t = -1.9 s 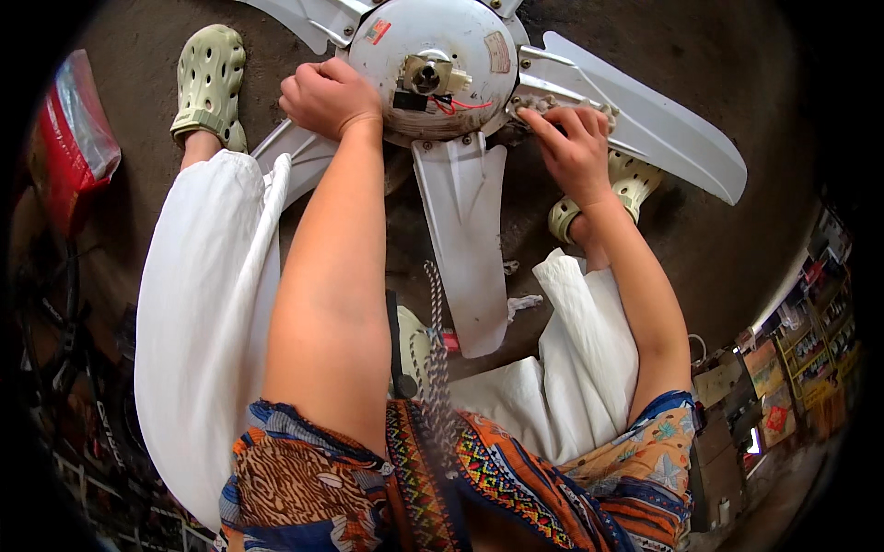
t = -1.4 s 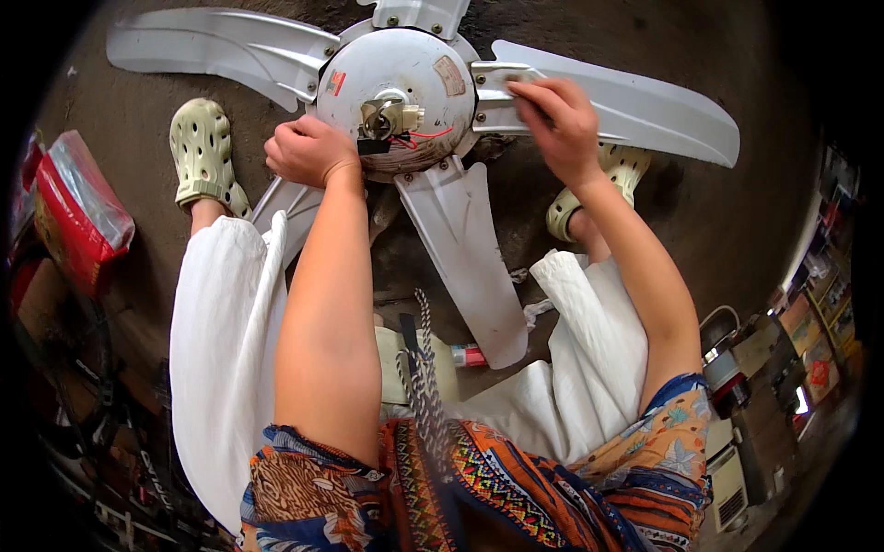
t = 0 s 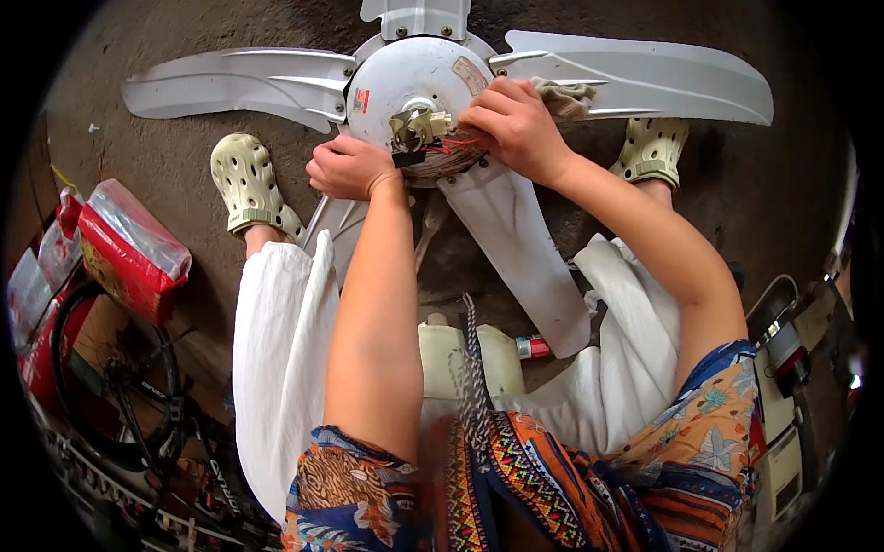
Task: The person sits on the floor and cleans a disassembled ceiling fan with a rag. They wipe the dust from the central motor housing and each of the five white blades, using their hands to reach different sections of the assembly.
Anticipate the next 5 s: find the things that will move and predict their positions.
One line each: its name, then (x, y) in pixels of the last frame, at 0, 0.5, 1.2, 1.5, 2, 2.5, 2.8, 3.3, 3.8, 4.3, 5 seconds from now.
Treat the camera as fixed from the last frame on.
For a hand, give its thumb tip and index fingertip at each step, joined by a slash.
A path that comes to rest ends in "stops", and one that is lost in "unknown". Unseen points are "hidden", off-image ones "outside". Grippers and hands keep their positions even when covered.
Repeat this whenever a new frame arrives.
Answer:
dirty beige rag: (561, 99) (558, 96) (559, 96) (561, 92) (545, 86) (539, 88) (546, 91) (551, 90) hidden hidden (502, 60)
right hand: (466, 128)/(467, 121) (463, 119)/(474, 112) (462, 98)/(475, 92) (442, 55)/(458, 51) (428, 62)/(431, 52) (444, 103)/(407, 90) (467, 107)/(437, 96) (442, 97)/(434, 89) (435, 88)/(421, 86) (434, 86)/(423, 81) (390, 91)/(379, 81)

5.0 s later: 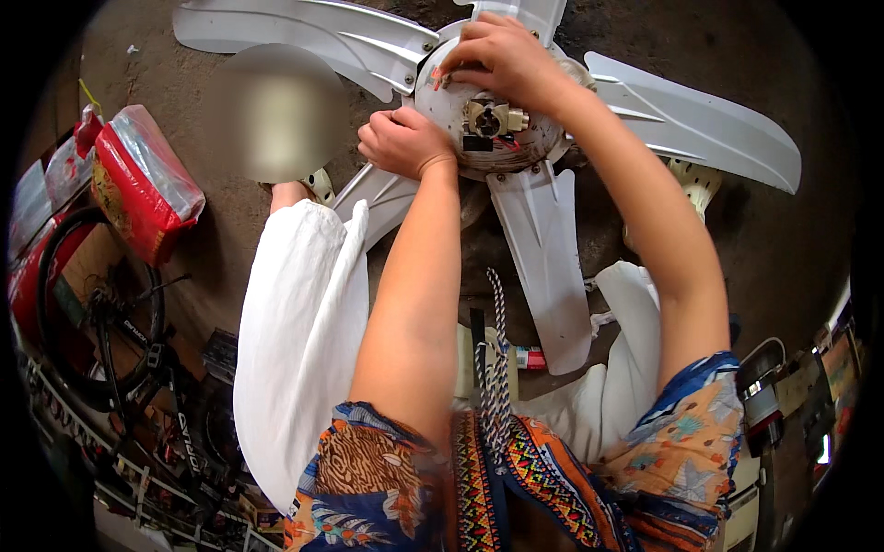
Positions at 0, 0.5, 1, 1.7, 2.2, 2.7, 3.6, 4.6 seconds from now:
dirty beige rag: (575, 75) (586, 77) (597, 91) (552, 70) (547, 82) (533, 50) (600, 71) (591, 72)
right hand: (458, 76)/(450, 64) (492, 61)/(501, 53) (511, 58)/(525, 59) (544, 77)/(553, 80) (535, 84)/(548, 87) (526, 58)/(542, 57) (502, 30)/(525, 30) (477, 36)/(501, 33)

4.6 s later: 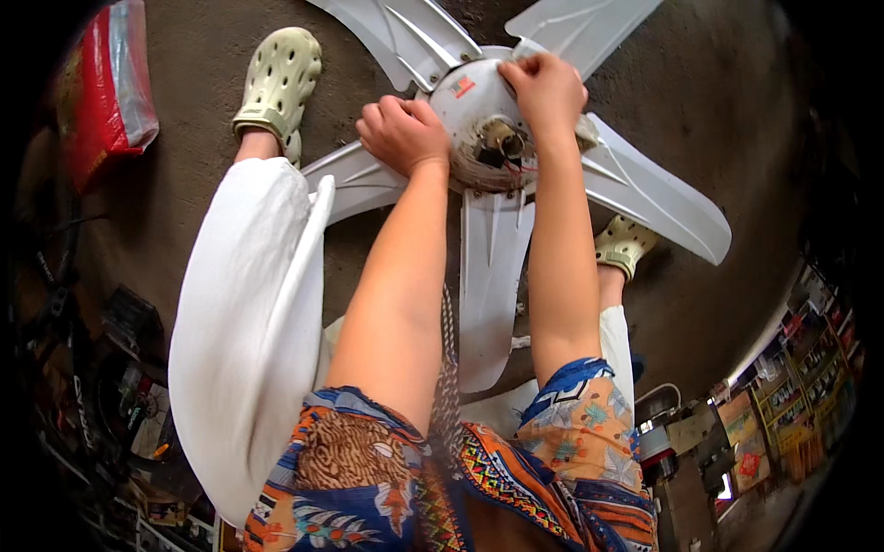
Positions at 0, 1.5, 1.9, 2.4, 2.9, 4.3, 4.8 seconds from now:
dirty beige rag: (584, 131) (554, 130) (581, 156) (576, 173) (577, 143) (575, 123) (582, 110)
right hand: (502, 66)/(522, 71) (556, 99)/(563, 105) (556, 146)/(565, 154) (572, 176)/(571, 183) (566, 127)/(571, 130) (565, 113)/(568, 112) (573, 98)/(575, 100)

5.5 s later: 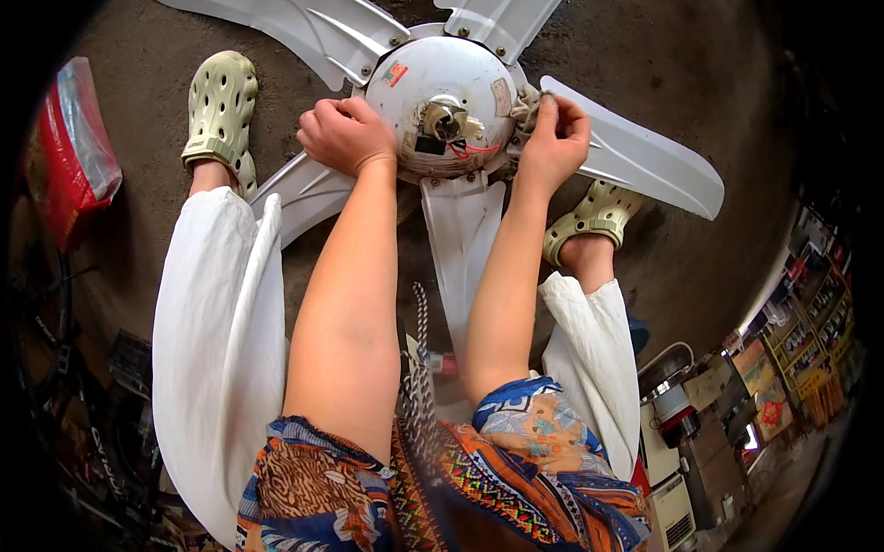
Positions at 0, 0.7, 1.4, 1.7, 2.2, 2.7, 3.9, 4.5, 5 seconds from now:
white five-blade ceiling fan: (441, 106) (431, 101) (417, 103) (404, 101) (396, 91) (403, 90) (404, 96) stops
dirty beige rag: (526, 113) (504, 169) (516, 190) (478, 174) (472, 144) (466, 145) (451, 159) (464, 139) (460, 149)
left hand: (342, 102)/(340, 109) (336, 96)/(333, 104) (323, 100)/(323, 110) (311, 98)/(309, 110) (313, 94)/(312, 108) (313, 92)/(309, 103) (316, 94)/(314, 104) (309, 93)/(305, 107) (309, 97)/(309, 111)
right hand: (546, 97)/(548, 98) (488, 171)/(512, 177) (550, 205)/(543, 195) (478, 173)/(503, 172) (491, 132)/(506, 129) (493, 133)/(507, 130) (477, 162)/(490, 165) (508, 124)/(514, 131) (489, 150)/(495, 157)

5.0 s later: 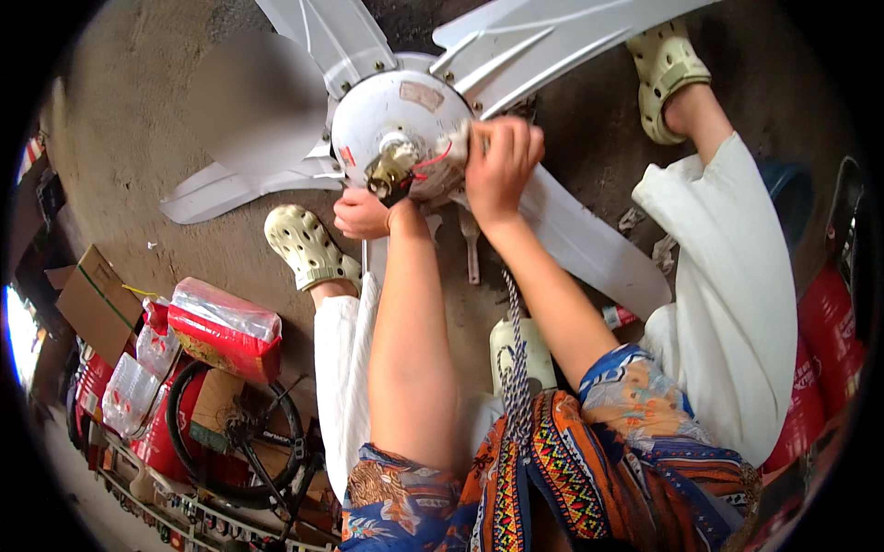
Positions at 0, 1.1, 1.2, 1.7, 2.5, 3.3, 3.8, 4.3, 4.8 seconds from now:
white five-blade ceiling fan: (402, 135) (409, 132) (410, 132) (413, 132) stops
dirty beige rag: (450, 152) (436, 160) (438, 151) (430, 167) (438, 141) (445, 158) (440, 156) (452, 159) (430, 132)
right hand: (474, 128)/(481, 131) (449, 145)/(435, 130) (449, 159)/(435, 144) (442, 166)/(430, 150) (430, 149)/(430, 132) (442, 161)/(438, 152) (440, 156)/(436, 149) (453, 154)/(444, 145) (427, 125)/(417, 120)

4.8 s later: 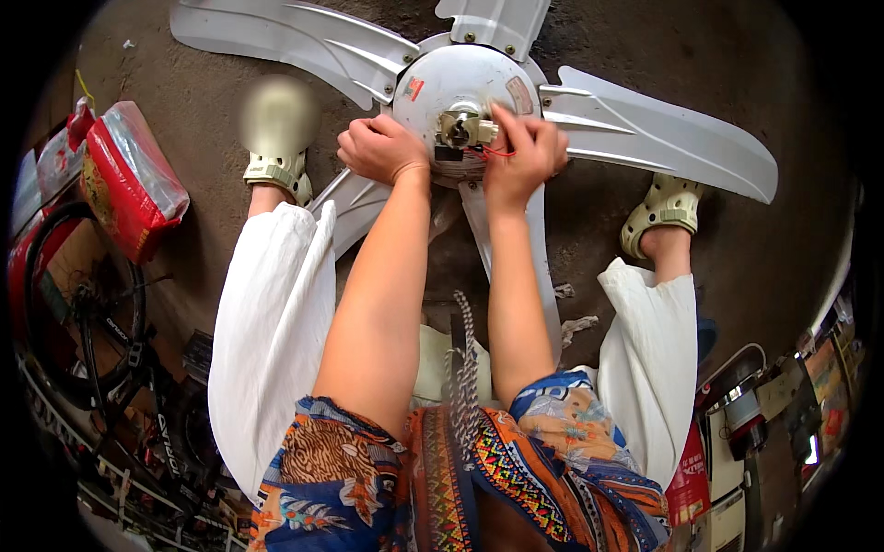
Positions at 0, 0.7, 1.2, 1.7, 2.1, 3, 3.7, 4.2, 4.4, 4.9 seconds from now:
white five-blade ceiling fan: (467, 110) (471, 111) (469, 111) (468, 112) (465, 110) (464, 92) (460, 100) (455, 106) (451, 107) (460, 100)
dirty beige rag: (495, 124) (518, 132) (519, 132) (519, 150) (504, 174) (528, 158) (501, 141) (502, 156) (497, 159) (545, 131)
left hand: (374, 118)/(374, 125) (378, 119)/(378, 126) (373, 116)/(373, 125) (372, 118)/(374, 126) (370, 116)/(372, 125) (408, 143)/(397, 137) (388, 163)/(374, 168) (392, 174)/(387, 183) stops
right hand: (495, 117)/(496, 107) (513, 134)/(516, 124) (518, 136)/(525, 126) (518, 152)/(525, 150) (511, 180)/(520, 176) (536, 157)/(541, 158) (508, 150)/(524, 145) (504, 163)/(518, 168) (499, 170)/(514, 173) (537, 139)/(546, 149)

